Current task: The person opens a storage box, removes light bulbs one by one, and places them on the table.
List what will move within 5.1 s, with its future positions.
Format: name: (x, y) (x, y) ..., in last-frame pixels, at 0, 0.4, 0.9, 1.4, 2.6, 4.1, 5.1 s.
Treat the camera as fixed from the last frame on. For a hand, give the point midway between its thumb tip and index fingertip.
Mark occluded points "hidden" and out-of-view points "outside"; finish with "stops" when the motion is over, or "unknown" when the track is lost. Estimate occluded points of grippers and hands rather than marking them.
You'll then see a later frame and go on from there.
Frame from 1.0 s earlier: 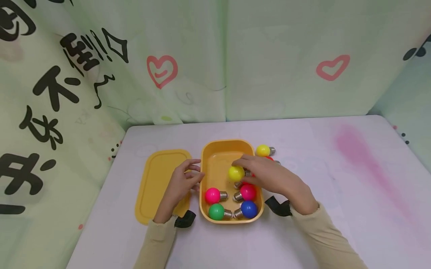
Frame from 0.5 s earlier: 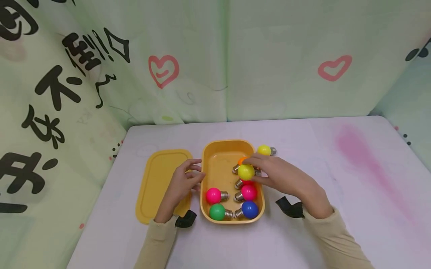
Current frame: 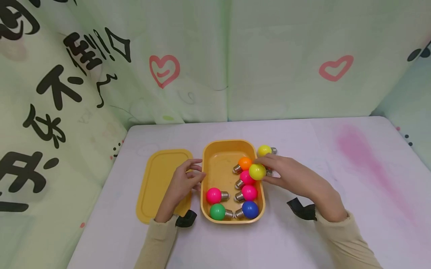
yellow light bulb: (258, 172) (267, 171) (272, 176) stops
right hand: (263, 173) (271, 173) (276, 177) (277, 180) (276, 177) (266, 171) (234, 178)

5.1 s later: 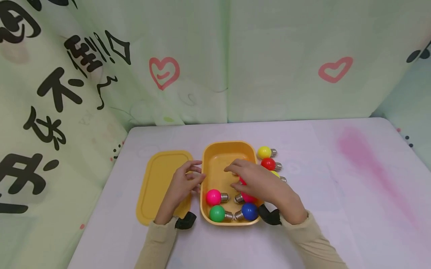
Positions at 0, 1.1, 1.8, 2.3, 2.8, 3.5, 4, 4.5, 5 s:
pink light bulb: (215, 197) (215, 197) (213, 197) (214, 195) (219, 190) (233, 183) (245, 182) (256, 181) (266, 181)
right hand: (234, 180) (218, 193) (217, 197) (218, 196) (223, 191) (237, 187) (248, 184) (261, 184) (269, 185)

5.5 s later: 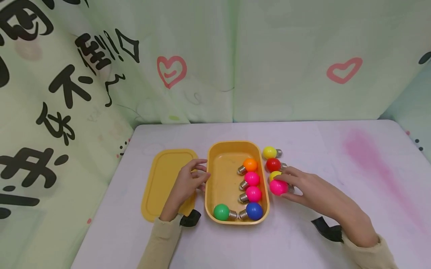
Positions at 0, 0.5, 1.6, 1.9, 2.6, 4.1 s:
pink light bulb: (279, 187) (281, 192) (281, 194) (281, 194) (280, 194) (282, 201)

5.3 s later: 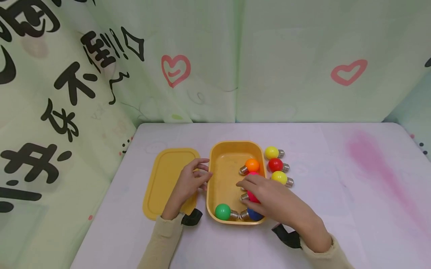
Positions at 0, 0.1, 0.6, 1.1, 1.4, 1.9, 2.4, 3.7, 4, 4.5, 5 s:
green light bulb: (224, 212) (224, 212) (224, 212) (224, 212) (223, 212) (222, 211) (224, 205) (256, 184) (266, 183) (278, 183) (283, 185)
right hand: (245, 195) (243, 196) (230, 206) (227, 208) (227, 208) (224, 212) (226, 207) (259, 191) (268, 190) (280, 189) (284, 190)

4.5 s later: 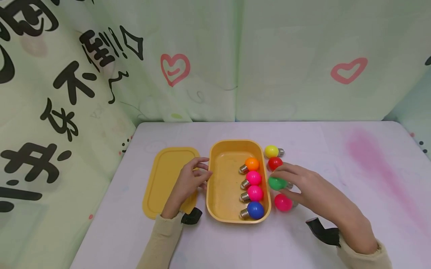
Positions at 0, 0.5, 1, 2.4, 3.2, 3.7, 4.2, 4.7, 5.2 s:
green light bulb: (277, 182) (283, 184) (284, 185) (278, 196) stops
right hand: (279, 188) (284, 189) (284, 191) (282, 189) (265, 172) (256, 167) (251, 164) stops

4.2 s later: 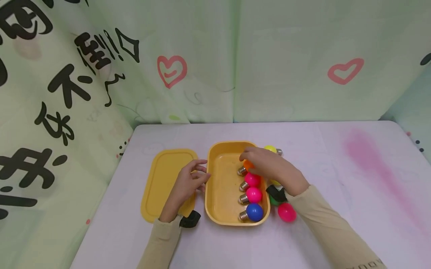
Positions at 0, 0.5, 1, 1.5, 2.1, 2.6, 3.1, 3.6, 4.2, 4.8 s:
orange light bulb: (248, 166) (247, 167) (245, 166) (247, 162) (262, 156) (276, 155) (290, 155) (298, 154) stops
right hand: (250, 166) (252, 166) (250, 166) (250, 167) (264, 162) (279, 162) (292, 160) (298, 159) stops

